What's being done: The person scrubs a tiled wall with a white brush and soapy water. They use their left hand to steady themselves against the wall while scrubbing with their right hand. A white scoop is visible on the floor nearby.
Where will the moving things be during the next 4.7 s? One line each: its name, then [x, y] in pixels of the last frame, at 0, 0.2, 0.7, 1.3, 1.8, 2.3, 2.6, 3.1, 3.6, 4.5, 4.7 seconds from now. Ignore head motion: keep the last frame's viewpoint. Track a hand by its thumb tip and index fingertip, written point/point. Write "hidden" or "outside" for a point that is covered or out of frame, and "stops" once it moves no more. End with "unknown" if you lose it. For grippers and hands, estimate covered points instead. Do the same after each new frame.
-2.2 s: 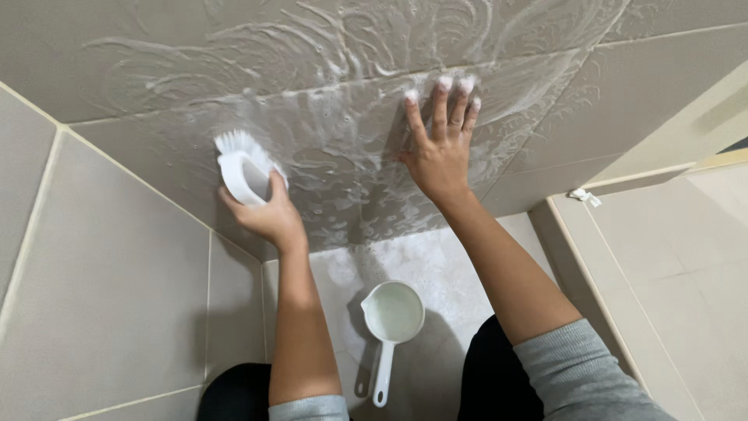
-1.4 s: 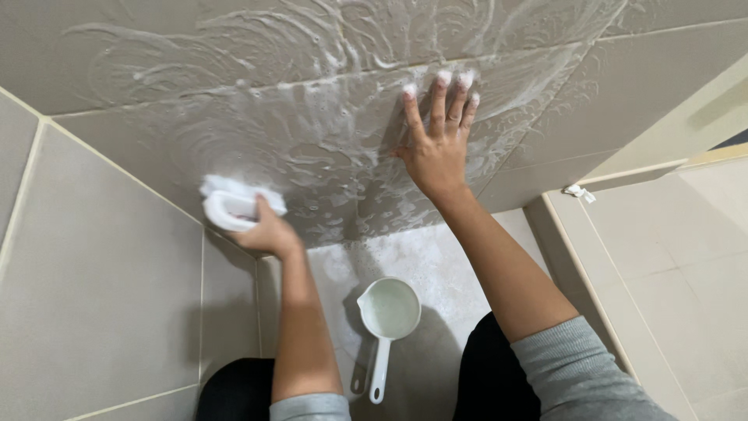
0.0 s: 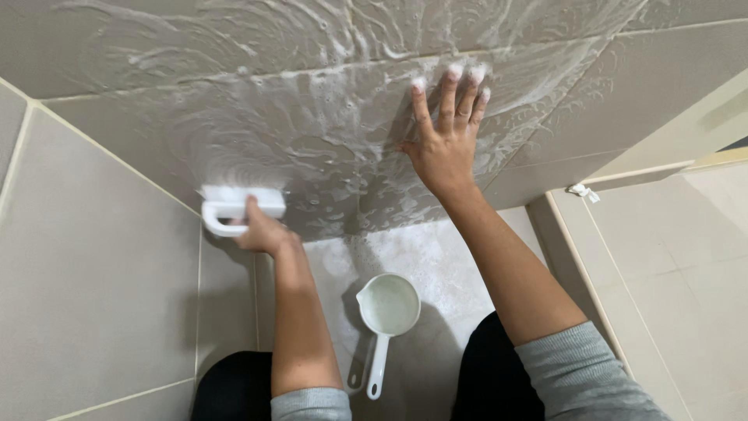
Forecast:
white scrub brush: [241, 207] [276, 194] [270, 199] [242, 167] [257, 167] [239, 155] [286, 129] [260, 127] [244, 135] [331, 153] [312, 161]
left hand: [249, 197]/[239, 211] [290, 185]/[275, 197] [281, 188]/[270, 197] [261, 162]/[244, 176] [276, 165]/[232, 180] [260, 154]/[212, 167] [308, 143]/[278, 151] [286, 136]/[252, 142] [273, 140]/[218, 152] [347, 160]/[325, 167] [334, 169]/[312, 178]

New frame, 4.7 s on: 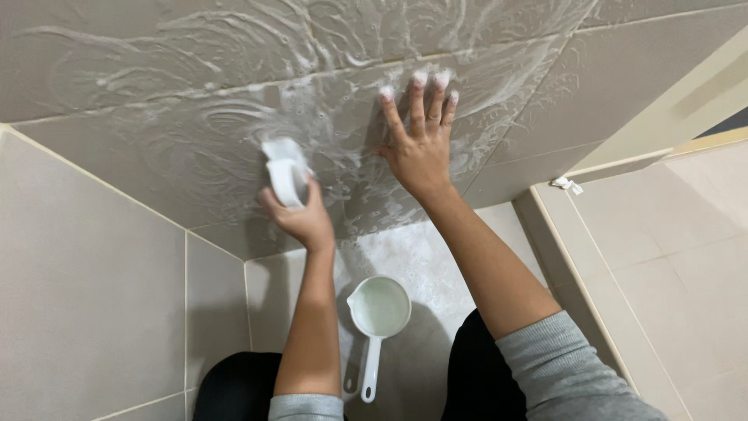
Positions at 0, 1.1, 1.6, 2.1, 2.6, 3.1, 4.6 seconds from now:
white scrub brush: [288, 171] [327, 172] [304, 183] [334, 180] [311, 200] [327, 204] [289, 214]
left hand: [310, 178]/[289, 188] [338, 180]/[320, 185] [321, 184]/[300, 193] [347, 186]/[328, 195] [324, 200]/[311, 212] [341, 201]/[324, 210] [300, 203]/[288, 218]
right hand: [370, 152]/[383, 95] [371, 152]/[383, 96] [371, 152]/[385, 96] [372, 152]/[385, 98] [371, 152]/[384, 99] [371, 152]/[383, 103] [361, 171]/[344, 149]

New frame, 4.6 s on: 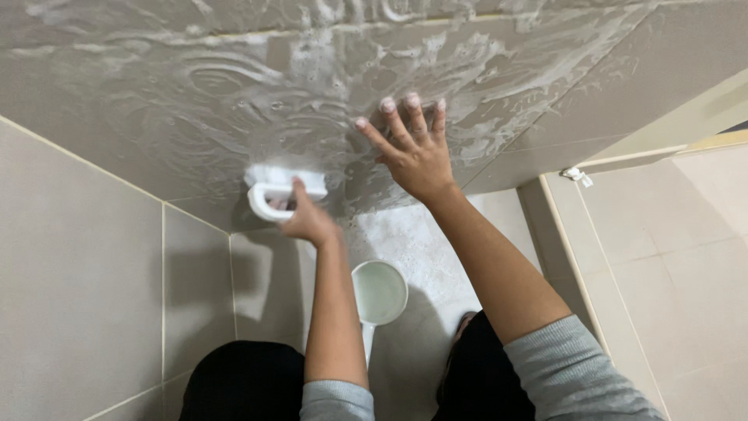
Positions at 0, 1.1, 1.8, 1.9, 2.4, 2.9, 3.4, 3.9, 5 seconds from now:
white scrub brush: [283, 191] [257, 201] [312, 199] [319, 191] [358, 180] [353, 148] [345, 94] [237, 68] [257, 104]
left hand: [297, 178]/[282, 195] [271, 184]/[251, 204] [329, 188]/[305, 201] [337, 187]/[309, 197] [365, 183]/[350, 184] [365, 156]/[337, 159] [358, 113]/[330, 117] [282, 89]/[211, 82] [286, 125]/[251, 133]
right hand: [371, 148]/[355, 122] [370, 149]/[354, 121] [376, 150]/[355, 122] [376, 148]/[356, 122] [388, 138]/[361, 122] [443, 118]/[449, 74] [448, 128]/[450, 74] [435, 132]/[441, 71] [420, 132]/[446, 71]

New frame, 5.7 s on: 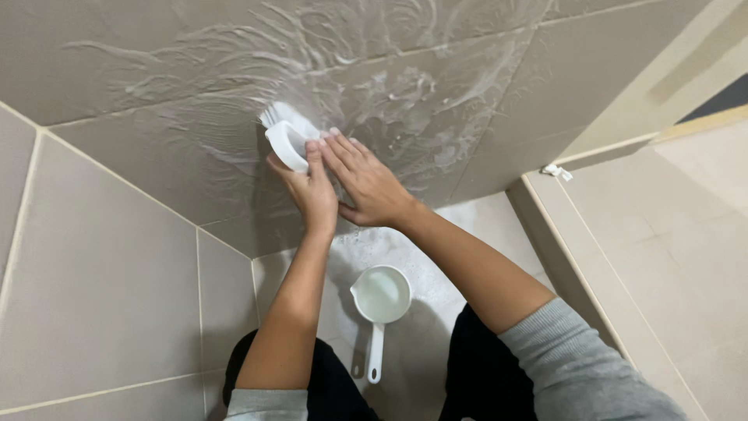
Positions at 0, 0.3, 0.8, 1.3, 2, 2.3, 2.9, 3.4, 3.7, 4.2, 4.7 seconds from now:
white scrub brush: [290, 136] [328, 121] [411, 66] [407, 96] [405, 68] [390, 87] [430, 92] [375, 127] [410, 102] [434, 101] [451, 87]
left hand: [317, 141]/[274, 154] [341, 151]/[319, 139] [316, 145]/[293, 115] [329, 149]/[309, 114] [331, 149]/[306, 118] [332, 149]/[307, 121] [329, 155]/[310, 126] [334, 158]/[313, 125] [350, 160]/[348, 125] [352, 160]/[346, 128] [352, 159]/[347, 131]
right hand: [332, 208]/[317, 147] [337, 146]/[344, 108] [402, 92]/[430, 65] [406, 122]/[422, 98] [400, 95]/[426, 66] [398, 117]/[408, 89] [421, 115]/[445, 92] [380, 141]/[389, 120] [408, 123]/[423, 103] [431, 121]/[445, 104] [437, 108]/[460, 93]

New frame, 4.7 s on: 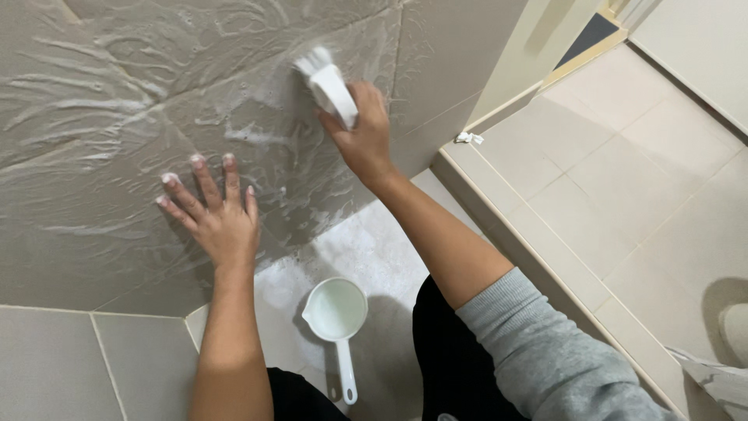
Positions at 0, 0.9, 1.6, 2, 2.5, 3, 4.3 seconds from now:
white scrub brush: [327, 87] [339, 73] [399, 71] [352, 73] [282, 132] [268, 135] [322, 93]
right hand: [319, 112]/[339, 91] [325, 96]/[351, 73] [380, 74]/[410, 60] [335, 92]/[361, 73] [277, 156]/[292, 136] [267, 157]/[282, 138] [319, 112]/[335, 96]

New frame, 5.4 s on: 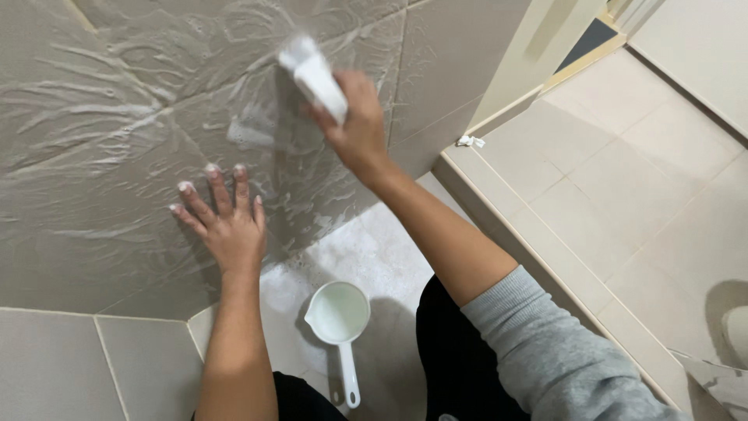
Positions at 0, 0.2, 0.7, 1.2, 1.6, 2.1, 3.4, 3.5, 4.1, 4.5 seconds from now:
white scrub brush: [313, 78] [361, 57] [353, 63] [328, 71] [346, 56] [303, 70] outside outside outside outside
left hand: [255, 200]/[246, 167] [252, 200]/[244, 167] [255, 201]/[247, 167] [251, 203]/[243, 169] [249, 204]/[241, 169] [226, 189]/[206, 152] outside outside outside outside
right hand: [307, 102]/[329, 73] [335, 74]/[368, 50] [333, 84]/[361, 61] [318, 93]/[340, 73] [328, 76]/[359, 53] [291, 95]/[316, 70] outside outside outside outside

